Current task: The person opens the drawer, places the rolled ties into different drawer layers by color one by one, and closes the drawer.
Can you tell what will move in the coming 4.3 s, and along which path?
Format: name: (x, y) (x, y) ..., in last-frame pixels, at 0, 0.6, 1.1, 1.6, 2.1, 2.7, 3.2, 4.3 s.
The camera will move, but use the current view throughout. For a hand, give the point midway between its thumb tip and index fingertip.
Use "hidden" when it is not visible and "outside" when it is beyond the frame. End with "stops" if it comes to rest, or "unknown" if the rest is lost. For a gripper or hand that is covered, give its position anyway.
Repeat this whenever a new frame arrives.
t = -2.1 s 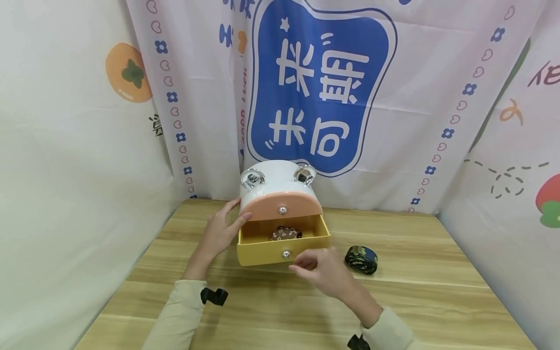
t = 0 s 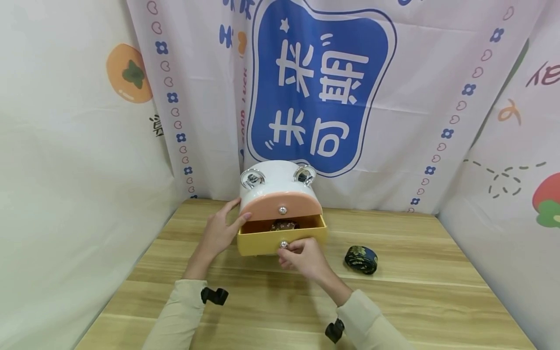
yellow drawer: (282, 239) (281, 234) (281, 231) stops
right hand: (271, 253) (270, 247) (269, 242) (270, 240) (271, 240) (271, 240) (274, 252) (273, 255)

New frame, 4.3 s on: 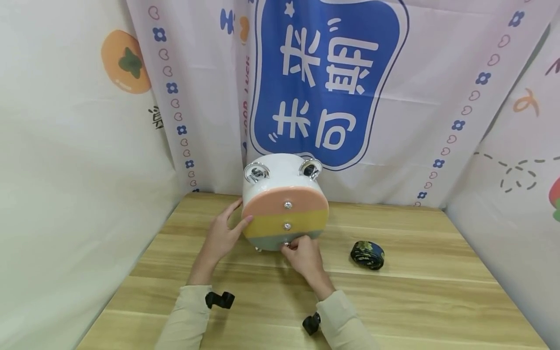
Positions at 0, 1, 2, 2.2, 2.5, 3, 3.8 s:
gray-green drawer: (282, 242) (286, 248) (287, 257) stops
right hand: (278, 252) (283, 264) (286, 274) (287, 276) (292, 279) (324, 251) (364, 246)

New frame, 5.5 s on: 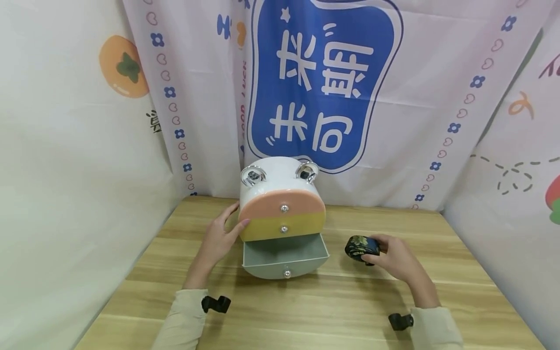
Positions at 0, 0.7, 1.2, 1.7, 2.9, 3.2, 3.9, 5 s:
dark blue-green patterned rolled tie: (362, 249) (348, 232) (325, 232) (305, 240) (287, 252) stops
right hand: (356, 247) (343, 230) (320, 230) (301, 238) (281, 252) (278, 253) (285, 250) (284, 278)

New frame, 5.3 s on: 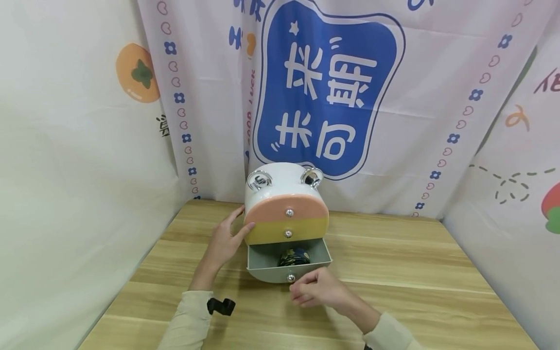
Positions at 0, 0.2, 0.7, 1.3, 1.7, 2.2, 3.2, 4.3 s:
gray-green drawer: (288, 264) (288, 264) (288, 265) (288, 263) (288, 261) (287, 258) (286, 253) (286, 250)
right hand: (284, 288) (281, 289) (277, 284) (277, 279) (276, 276) (275, 271) (274, 260) (273, 257)

